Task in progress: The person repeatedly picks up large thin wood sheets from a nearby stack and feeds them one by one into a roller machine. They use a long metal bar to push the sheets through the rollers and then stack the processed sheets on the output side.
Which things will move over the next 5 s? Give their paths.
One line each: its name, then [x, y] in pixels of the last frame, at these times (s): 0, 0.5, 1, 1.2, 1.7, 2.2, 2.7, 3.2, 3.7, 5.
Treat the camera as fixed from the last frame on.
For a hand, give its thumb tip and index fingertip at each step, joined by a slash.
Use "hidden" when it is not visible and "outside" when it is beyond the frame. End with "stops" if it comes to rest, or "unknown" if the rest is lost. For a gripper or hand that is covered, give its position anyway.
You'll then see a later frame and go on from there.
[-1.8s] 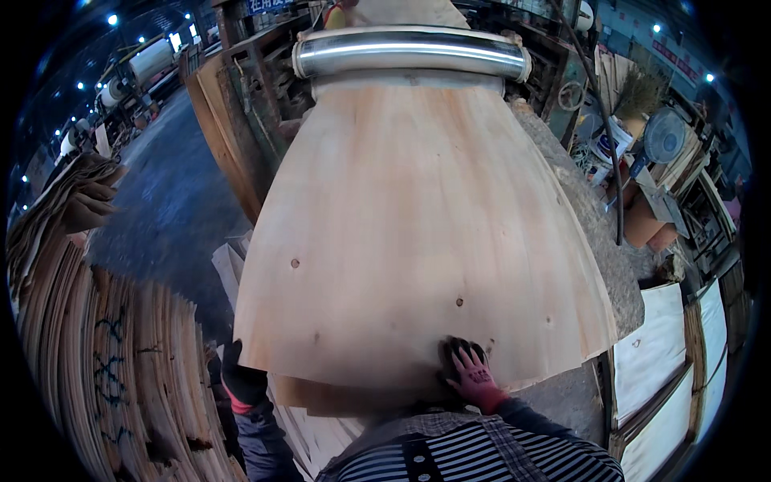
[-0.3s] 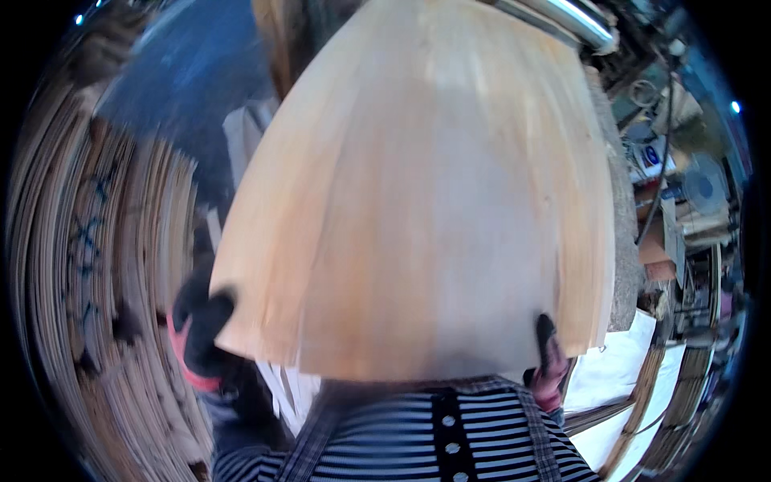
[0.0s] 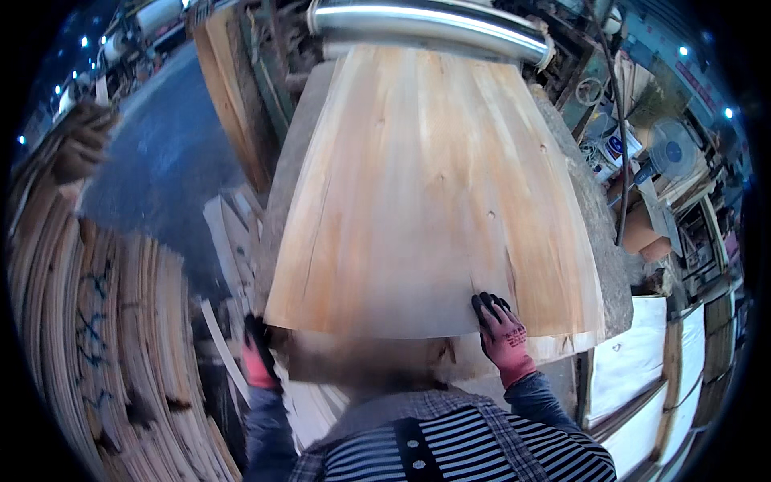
orange streaked veneer sheet: [428, 181] [481, 100] [446, 78] [446, 78] hidden hidden hidden hidden hidden hidden
pale veneer sheet with small brown knots: [422, 355] [422, 355] [442, 208] [434, 216] [442, 208] [436, 140] [434, 160] [462, 202] [493, 216] [418, 176]
left hand: [267, 336]/[252, 317] [276, 329]/[262, 314] [271, 312]/[278, 295] [261, 340]/[264, 319] [275, 364]/[269, 340] [280, 351]/[282, 350] [271, 348]/[276, 343] [307, 334]/[299, 309] [593, 340]/[598, 319] [628, 285]/[621, 282]
right hand: [482, 332]/[482, 308] [466, 229]/[469, 206] [438, 379]/[453, 341] [447, 384]/[470, 339] [433, 354]/[451, 329] [431, 249]/[450, 229] [432, 297]/[454, 274] [465, 395]/[487, 365] [603, 397]/[621, 374] [650, 130]/[641, 125]

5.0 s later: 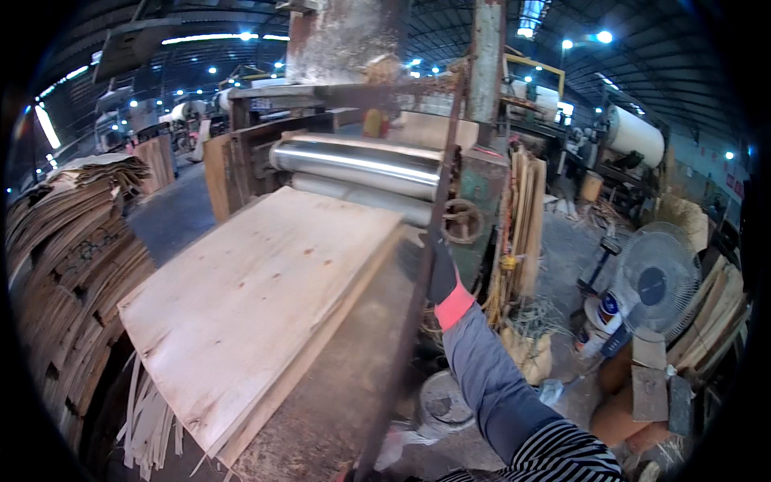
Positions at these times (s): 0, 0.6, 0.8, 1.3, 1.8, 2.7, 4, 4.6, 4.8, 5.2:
long dark metal bar: [431, 253] [323, 250] [320, 252] [348, 222] [355, 207] [369, 196] [368, 197] [364, 201] stops
left hand: [361, 479]/[357, 470] [316, 463]/[316, 458] [294, 432]/[308, 438] [325, 377]/[331, 381] [345, 381]/[352, 385] [374, 343]/[385, 346] [375, 349]/[385, 348] [373, 360]/[380, 355] [374, 365]/[378, 358] [363, 362]/[374, 367]
right hand: [427, 242]/[414, 237] [313, 215]/[310, 216] [311, 219]/[307, 222] [342, 209]/[332, 210] [362, 161]/[351, 161] [375, 152]/[370, 155] [373, 155]/[369, 157] [370, 158]/[367, 165] stops

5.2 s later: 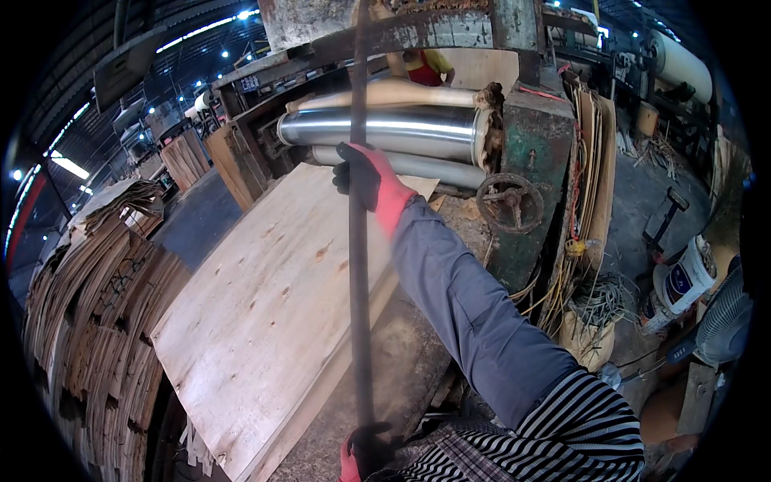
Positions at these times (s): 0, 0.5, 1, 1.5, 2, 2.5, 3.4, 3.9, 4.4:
long dark metal bar: [358, 201] [354, 207] [352, 213] [342, 229] [294, 267] [268, 298] [329, 329] [334, 411] [386, 385]
left hand: [364, 430]/[383, 427] [370, 438]/[381, 429] [370, 443]/[380, 434] [367, 461]/[373, 450] outside/[343, 480] outside outside outside [367, 473]/[351, 459]
right hand: [344, 144]/[344, 154] [339, 150]/[339, 154] [336, 155]/[336, 159] [328, 174]/[330, 180] [290, 226]/[295, 229] [271, 246]/[279, 249] [310, 227]/[312, 232] [320, 326]/[315, 326] [376, 410]/[363, 398]

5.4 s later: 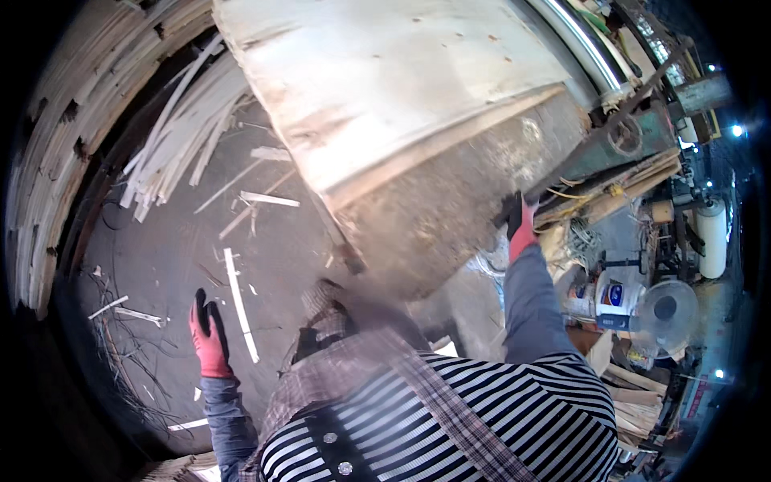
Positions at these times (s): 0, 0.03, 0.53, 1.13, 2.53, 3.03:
long dark metal bar: [566, 163] [567, 161] [581, 144] hidden outside outside
left hand: [214, 314]/[203, 300] [209, 303]/[198, 288] [182, 235]/[179, 222] [178, 93]/[181, 88] outside [243, 8]/[251, 3]
right hand: [523, 187]/[526, 188] [519, 195]/[524, 197] [521, 215]/[536, 224] [380, 91]/[411, 87] [243, 48]/[267, 26] [261, 8]/outside

